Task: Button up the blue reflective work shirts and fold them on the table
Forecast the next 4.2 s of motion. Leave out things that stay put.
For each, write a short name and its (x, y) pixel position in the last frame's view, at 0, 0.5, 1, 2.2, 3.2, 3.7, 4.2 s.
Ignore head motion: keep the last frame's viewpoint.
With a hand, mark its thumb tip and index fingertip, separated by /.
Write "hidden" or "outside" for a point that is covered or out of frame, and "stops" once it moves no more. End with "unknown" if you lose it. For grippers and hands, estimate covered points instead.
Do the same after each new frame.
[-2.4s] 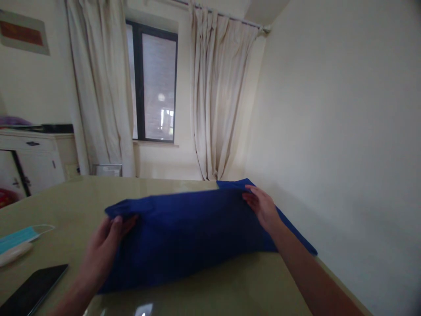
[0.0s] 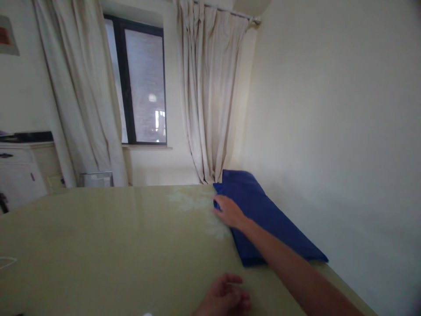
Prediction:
blue short-sleeved work shirt with reflective stripe: (266, 218) (266, 218) (266, 218) (264, 221) (248, 220) (198, 277) (204, 297)
left hand: (242, 288)/(240, 279) (205, 260)/(205, 275) (198, 282)/(198, 294) (200, 286)/(198, 300) (204, 280)/(203, 288) unknown
right hand: (216, 213)/(212, 199) (204, 259)/(200, 245) (215, 245)/(215, 240) (254, 229)/(251, 223) (247, 221)/(244, 218) (229, 231)/(224, 225) (215, 279)/(208, 249)

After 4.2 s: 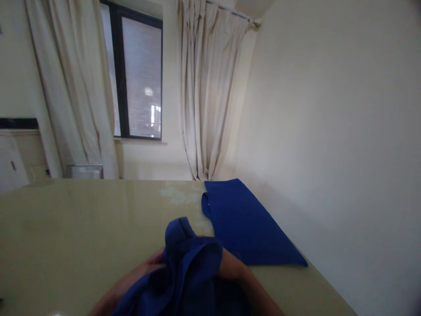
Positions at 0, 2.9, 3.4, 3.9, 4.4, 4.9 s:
blue short-sleeved work shirt with reflective stripe: (185, 279) (184, 248) (175, 251) (179, 251) (179, 251) (180, 244)
right hand: (198, 265)/(194, 238) (211, 225)/(215, 212) (209, 228)/(214, 216) (208, 228)/(214, 215) (198, 220)/(197, 215) (186, 217)/(185, 220)

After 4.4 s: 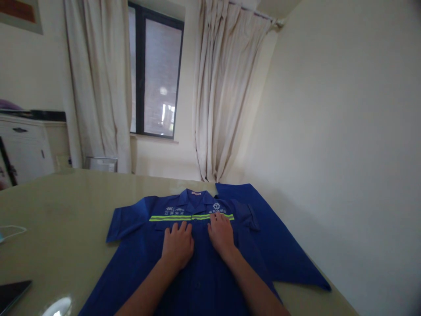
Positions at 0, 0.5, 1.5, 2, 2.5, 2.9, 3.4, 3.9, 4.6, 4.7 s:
left hand: (190, 236)/(191, 229) (190, 216)/(189, 218) (192, 214)/(194, 214) (194, 220)/(199, 219) (197, 239)/(199, 237) (194, 233)/(198, 233) (192, 226)/(193, 232) (192, 226)/(193, 231) (184, 252)/(191, 235) (185, 254)/(192, 236)
right hand: (210, 223)/(209, 218) (198, 218)/(196, 221) (197, 217)/(194, 220) (203, 215)/(201, 214) (207, 211)/(205, 210) (202, 216)/(198, 214) (197, 237)/(194, 235) (196, 235)/(192, 238) (199, 226)/(198, 228) (198, 223)/(196, 224)

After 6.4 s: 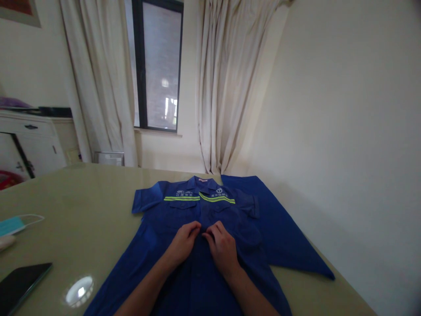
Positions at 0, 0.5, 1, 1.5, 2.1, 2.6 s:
blue short-sleeved work shirt with reflective stripe: (197, 241) (197, 240) (194, 235) (193, 236) (192, 236) (189, 244)
left hand: (199, 228)/(204, 233) (200, 236)/(206, 230) (193, 232)/(195, 219) (194, 240)/(192, 245) (197, 236)/(194, 247) (198, 249)/(191, 269)
right hand: (206, 233)/(206, 236) (211, 232)/(208, 233) (205, 224)/(202, 224) (199, 253)/(195, 253) (197, 250)/(195, 256) (189, 305)/(197, 292)

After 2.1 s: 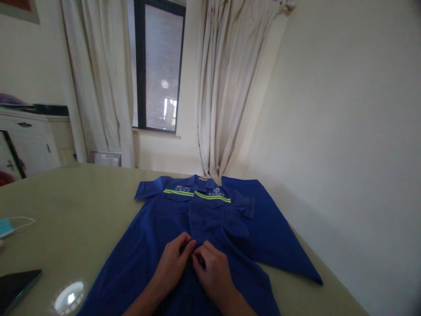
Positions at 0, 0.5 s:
blue short-sleeved work shirt with reflective stripe: (191, 239) (188, 248)
left hand: (196, 239)/(193, 250) (197, 253)/(190, 273)
right hand: (196, 254)/(194, 260) (188, 312)/(196, 298)

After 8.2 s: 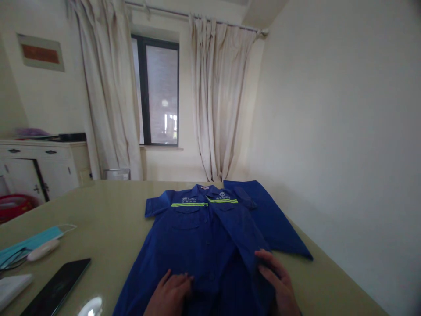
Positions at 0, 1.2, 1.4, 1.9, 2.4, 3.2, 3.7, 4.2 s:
blue short-sleeved work shirt with reflective stripe: (201, 244) (206, 233) (203, 231) (186, 232) (146, 207) (143, 214) stops
blue work shirt with reflective stripe: (271, 219) (271, 219) (271, 219) (271, 219) (257, 220) (229, 262) (227, 261) (224, 259)
left hand: (181, 296)/(191, 297) (212, 232)/(215, 231) (202, 209)/(205, 210) (193, 230)/(205, 225) (144, 213)/(151, 209) (188, 242)/(189, 232) unknown
right hand: (262, 262)/(259, 253) (251, 228)/(246, 221) (238, 228)/(233, 224) (246, 223)/(243, 225) (283, 228)/(295, 229) (263, 239)/(263, 232) unknown

